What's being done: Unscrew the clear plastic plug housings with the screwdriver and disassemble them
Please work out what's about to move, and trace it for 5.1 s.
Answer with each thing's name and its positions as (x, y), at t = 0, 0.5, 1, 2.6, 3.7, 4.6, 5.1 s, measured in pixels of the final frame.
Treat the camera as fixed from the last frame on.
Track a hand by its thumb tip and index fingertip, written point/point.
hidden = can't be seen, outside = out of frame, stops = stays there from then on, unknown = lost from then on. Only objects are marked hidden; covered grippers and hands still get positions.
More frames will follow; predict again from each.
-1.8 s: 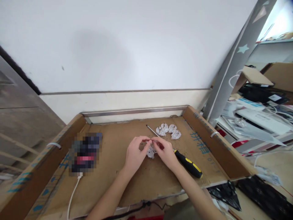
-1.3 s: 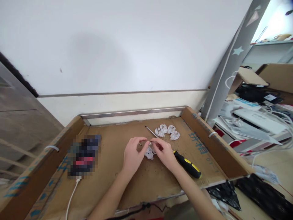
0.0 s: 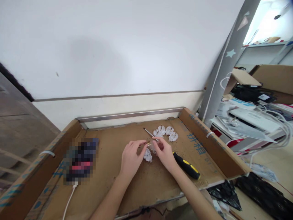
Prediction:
clear plastic plug cover: (153, 147) (153, 149) (156, 144) (153, 143) (152, 143) (157, 140) (155, 143)
small brass plug pin: hidden hidden (148, 145) hidden hidden (151, 143) (152, 140)
left hand: (146, 146)/(146, 144) (148, 148)/(148, 147) (144, 145)/(146, 140) (148, 146)/(152, 143) (97, 151)/(97, 141) (148, 144)/(148, 144) (150, 142)/(153, 141)
right hand: (152, 144)/(152, 141) (152, 144)/(150, 142) (156, 139)/(154, 137) (155, 141)/(152, 137) (155, 140)/(153, 136) (158, 139)/(157, 134) (155, 142)/(153, 136)

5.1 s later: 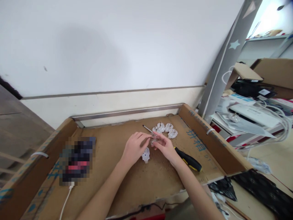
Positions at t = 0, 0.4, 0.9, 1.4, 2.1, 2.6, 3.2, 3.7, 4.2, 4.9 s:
white plastic plug base: (146, 155) (146, 155) (146, 155) (146, 155) (146, 155) (146, 155) (146, 155) (145, 152) (148, 150) (146, 145)
clear plastic plug cover: (154, 140) (154, 140) (154, 142) (154, 141) (153, 145) (153, 145) (155, 144) (159, 137) (159, 138) (151, 144)
left hand: (149, 140)/(152, 138) (149, 140)/(152, 138) (149, 141)/(154, 139) (150, 141)/(154, 136) (150, 141)/(153, 140) (151, 142)/(155, 140) (152, 141)/(153, 135) (149, 155)/(143, 152) (152, 162)/(150, 143) (148, 150)/(149, 139)
right hand: (154, 139)/(152, 133) (154, 139)/(151, 134) (153, 139)/(151, 136) (153, 139)/(150, 136) (153, 142)/(151, 134) (152, 144)/(151, 134) (157, 137)/(151, 135) (161, 135)/(155, 134) (161, 134)/(155, 134) (151, 143)/(150, 140)

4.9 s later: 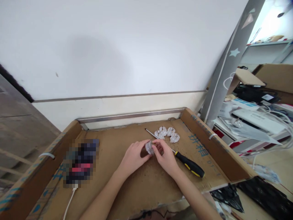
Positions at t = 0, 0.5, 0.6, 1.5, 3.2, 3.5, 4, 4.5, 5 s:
black and yellow screwdriver: (182, 158) (182, 158) (182, 158) (182, 158) (182, 158) (182, 158) (183, 156) (209, 138) (192, 135)
white plastic plug base: (149, 148) (148, 147) (148, 147) (149, 145) (145, 125) (147, 126) (136, 144) (130, 140) (129, 141)
left hand: (150, 154)/(151, 142) (148, 152)/(150, 141) (148, 153)/(150, 141) (149, 152)/(151, 139) (141, 123)/(144, 124) (142, 124)/(145, 125) (133, 140)/(135, 136) (127, 136)/(129, 132) (124, 137)/(126, 133)

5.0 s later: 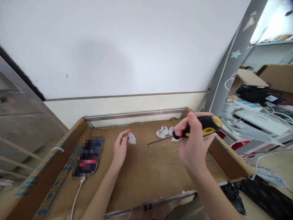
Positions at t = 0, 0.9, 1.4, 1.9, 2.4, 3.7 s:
black and yellow screwdriver: (188, 130) (218, 135) (218, 135) (216, 133) (189, 117) (173, 118)
white plastic plug base: (131, 139) (150, 156) stops
left hand: (127, 136)/(129, 132) (151, 151)/(151, 151) (152, 152)/(150, 152) (152, 152)/(150, 152) (152, 153)/(150, 154) (151, 156)/(150, 154)
right hand: (190, 114)/(193, 120) (238, 111)/(230, 129) (236, 112)/(229, 132) (232, 109)/(225, 128) (185, 91)/(187, 103) (167, 94)/(168, 100)

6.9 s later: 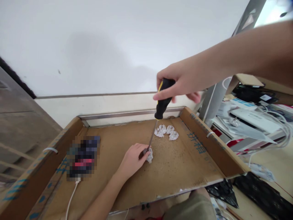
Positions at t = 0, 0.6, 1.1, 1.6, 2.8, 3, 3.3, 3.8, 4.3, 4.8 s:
black and yellow screwdriver: (161, 107) (158, 107) (158, 108) (156, 109) (160, 110) stops
right hand: (149, 93)/(155, 89) (153, 101)/(156, 86) (156, 107)/(154, 94) (160, 109)/(149, 95) (159, 103)/(158, 92) (162, 112)/(148, 97) (163, 111)/(150, 94) (158, 108)/(153, 91) (155, 107)/(155, 94) (163, 110)/(151, 95)

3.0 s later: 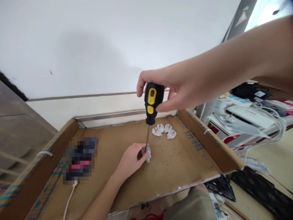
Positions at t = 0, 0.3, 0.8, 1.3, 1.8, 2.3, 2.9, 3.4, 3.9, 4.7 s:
right hand: (157, 111)/(142, 96) (159, 110)/(145, 94) (152, 107)/(148, 90) (150, 106)/(150, 93) (158, 109)/(146, 94) unknown

